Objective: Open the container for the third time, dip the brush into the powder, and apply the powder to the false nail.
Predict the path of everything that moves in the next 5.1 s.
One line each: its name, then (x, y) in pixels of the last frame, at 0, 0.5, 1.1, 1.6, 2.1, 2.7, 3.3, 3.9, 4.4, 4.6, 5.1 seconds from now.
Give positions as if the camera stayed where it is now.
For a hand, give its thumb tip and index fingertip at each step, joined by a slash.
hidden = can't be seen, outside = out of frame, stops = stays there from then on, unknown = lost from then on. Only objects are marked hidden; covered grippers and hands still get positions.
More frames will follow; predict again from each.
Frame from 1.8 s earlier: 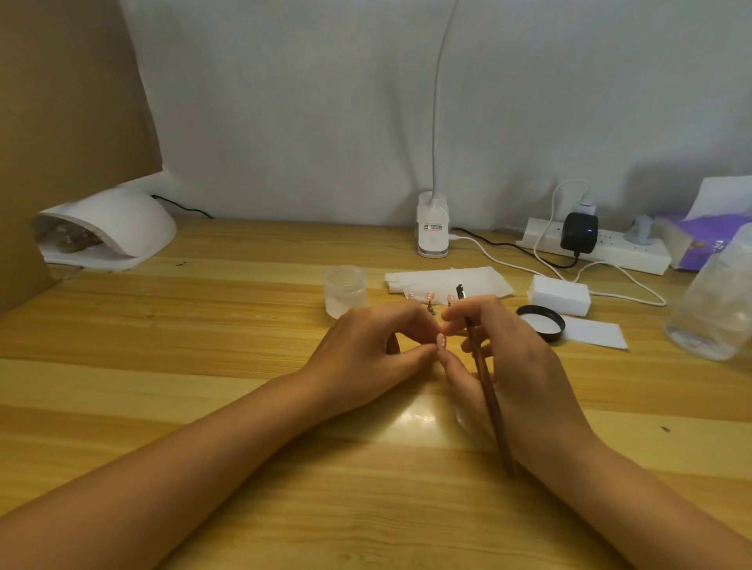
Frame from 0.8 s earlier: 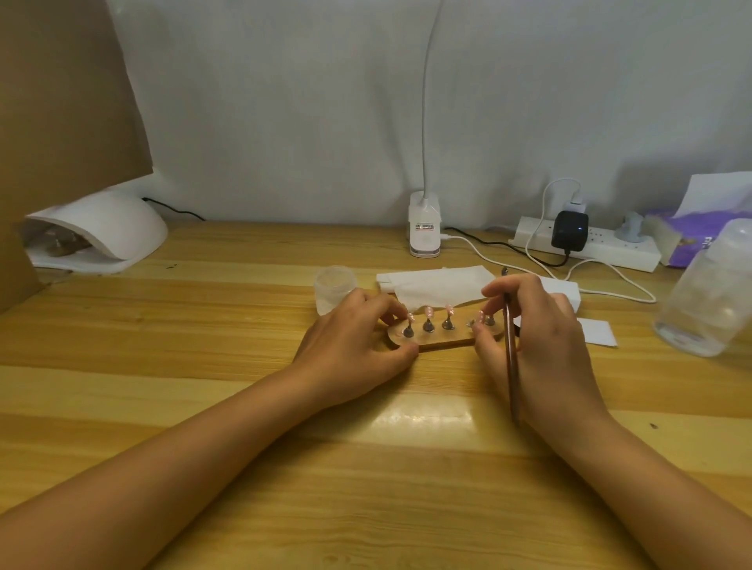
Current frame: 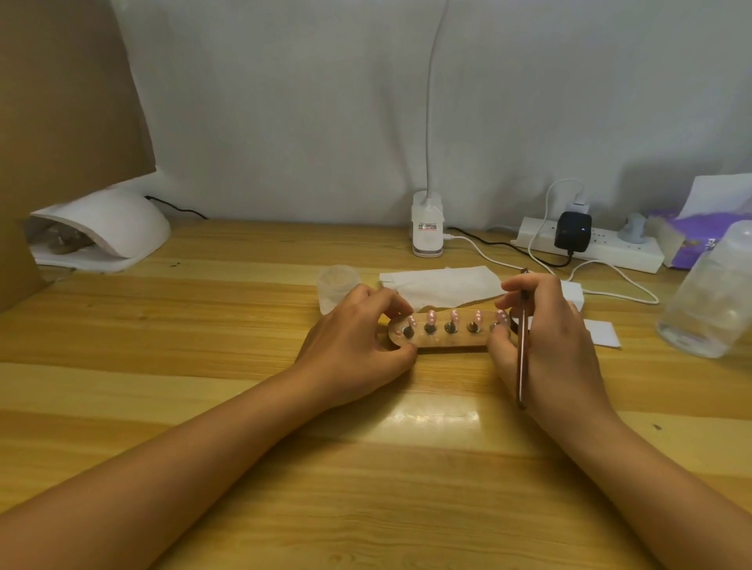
brown-handled nail brush: (522, 342) (521, 346) (478, 387) (506, 375) (554, 356) (540, 358) (537, 364) (536, 358) (530, 368) (535, 368) (529, 368)
pink false nail on metal stand: (499, 320) (494, 320) (437, 339) (429, 332) (428, 339) (428, 344) (427, 344) (421, 343) (421, 344) (421, 341) (424, 336)
left hand: (415, 342)/(415, 307) (417, 332)/(408, 297) (434, 359)/(436, 321) (428, 340)/(433, 338) (427, 345)/(427, 343) (426, 354)/(427, 348) (424, 352)/(429, 345) (424, 346)/(421, 345) stops
right hand: (487, 323)/(501, 284) (485, 321)/(499, 285) (435, 349)/(439, 315) (452, 317)/(458, 311) (473, 305)/(456, 316) (452, 321)/(459, 335) (446, 347)/(456, 350) (457, 317)/(450, 323) (441, 345)/(449, 343) (443, 352)/(449, 351) (440, 342)/(448, 339)

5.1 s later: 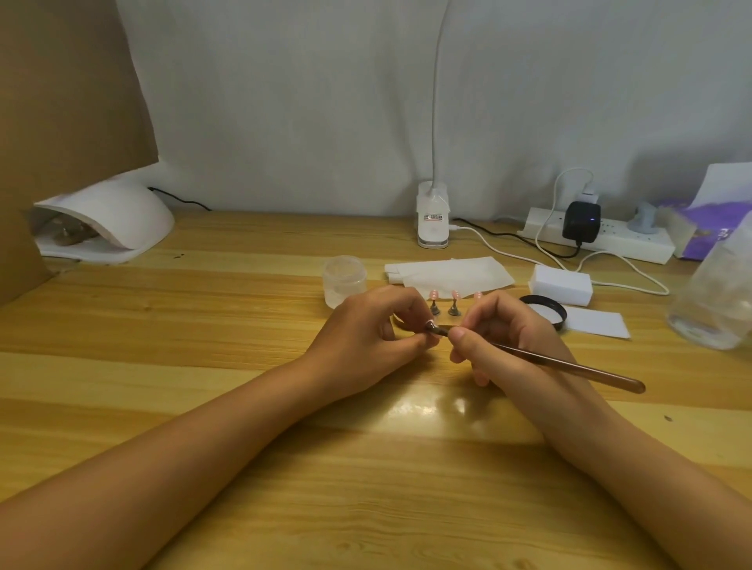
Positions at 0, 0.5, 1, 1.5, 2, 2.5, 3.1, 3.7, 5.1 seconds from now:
brown-handled nail brush: (538, 358) (555, 355) (545, 359) (557, 339) (548, 340) (548, 344) (546, 350) (547, 360) (553, 355)
right hand: (448, 333)/(455, 329) (458, 331)/(465, 329) (455, 330)/(466, 332) (467, 310)/(479, 316) (465, 309)/(475, 324) (464, 316)/(472, 328) (458, 320)/(468, 321) (452, 344)/(462, 341) (457, 333)/(464, 333)

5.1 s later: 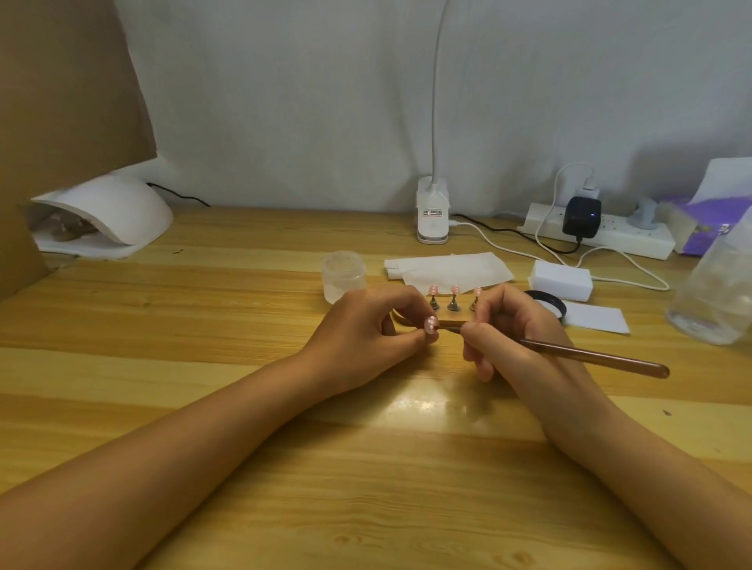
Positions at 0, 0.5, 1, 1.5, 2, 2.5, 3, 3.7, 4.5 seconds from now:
brown-handled nail brush: (552, 349) (539, 357) (540, 352) (553, 353) (557, 347) (545, 352) (544, 352) (565, 341) (545, 323)
left hand: (434, 331)/(432, 329) (429, 337)/(429, 328) (433, 335)/(429, 328) (435, 332)/(435, 327) (433, 337)/(426, 332) (435, 340)/(429, 333) (437, 339)/(429, 335) (438, 342)/(435, 315) (403, 278)/(384, 237)
right hand: (456, 328)/(463, 328) (446, 336)/(459, 330) (450, 327)/(461, 323) (456, 333)/(464, 332) (460, 327)/(467, 326) (451, 336)/(459, 333) (450, 335)/(458, 334) (496, 275)/(491, 279) (516, 324)/(541, 282)

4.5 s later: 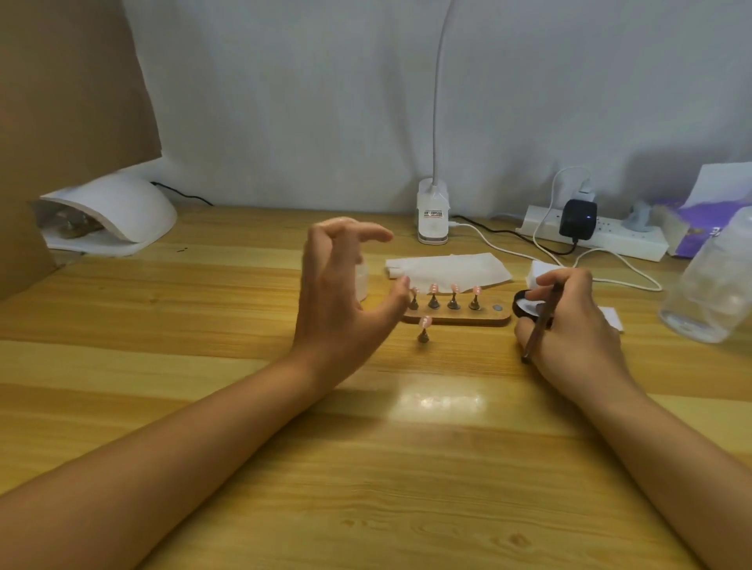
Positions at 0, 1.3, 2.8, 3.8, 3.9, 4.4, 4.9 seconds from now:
brown-handled nail brush: (542, 321) (533, 331) (584, 305) (506, 301) stops
small translucent powder jar: (358, 280) (416, 296) (334, 280) stops
black jar lid: (531, 306) (483, 293) (333, 258) stops
pink false nail on metal stand: (424, 330) (424, 330) (424, 330) (440, 320) (440, 316) (502, 304) (504, 301)
left hand: (405, 277)/(387, 237) (437, 321)/(410, 249) (358, 288)/(308, 250) (439, 328)/(440, 320) (440, 327)/(439, 319) (418, 321)/(406, 285) (406, 282)/(405, 293)
right hand: (513, 322)/(538, 281) (464, 321)/(507, 253) (579, 280)/(543, 270) (430, 335)/(433, 301) (430, 327)/(433, 303) (501, 288)/(507, 282) (434, 324)/(506, 282)

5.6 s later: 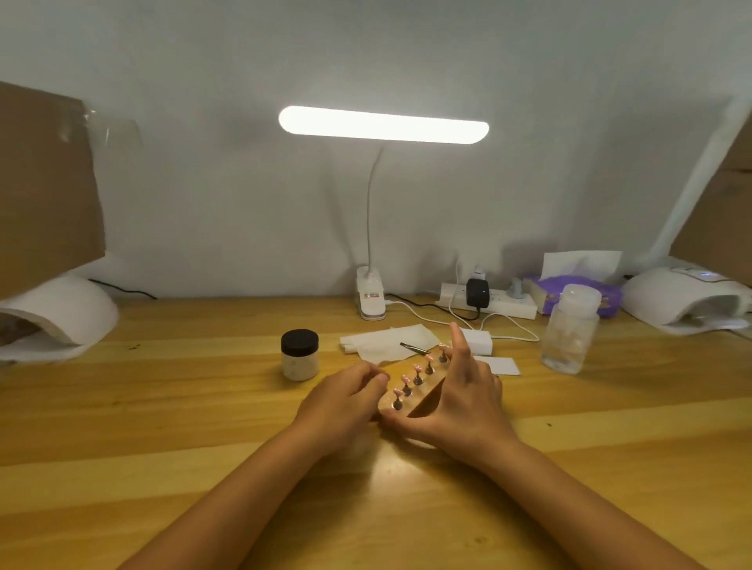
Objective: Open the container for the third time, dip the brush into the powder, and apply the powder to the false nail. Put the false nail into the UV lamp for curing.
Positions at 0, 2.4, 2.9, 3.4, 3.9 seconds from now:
wooden false nail holder: (418, 383) hidden hidden (698, 326) (708, 323)

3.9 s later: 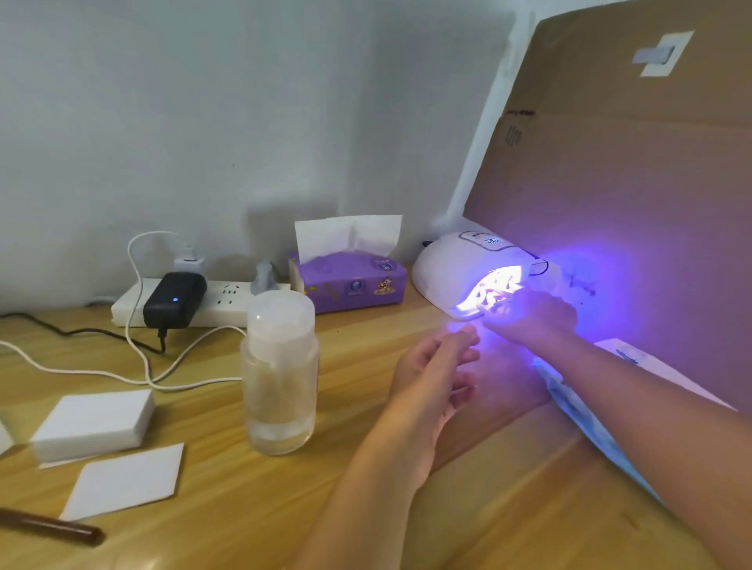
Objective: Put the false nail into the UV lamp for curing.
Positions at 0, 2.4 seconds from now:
left hand: (479, 330)/(483, 341) (497, 418)/(481, 448)
right hand: (488, 309)/(512, 313) (474, 322)/(471, 315)

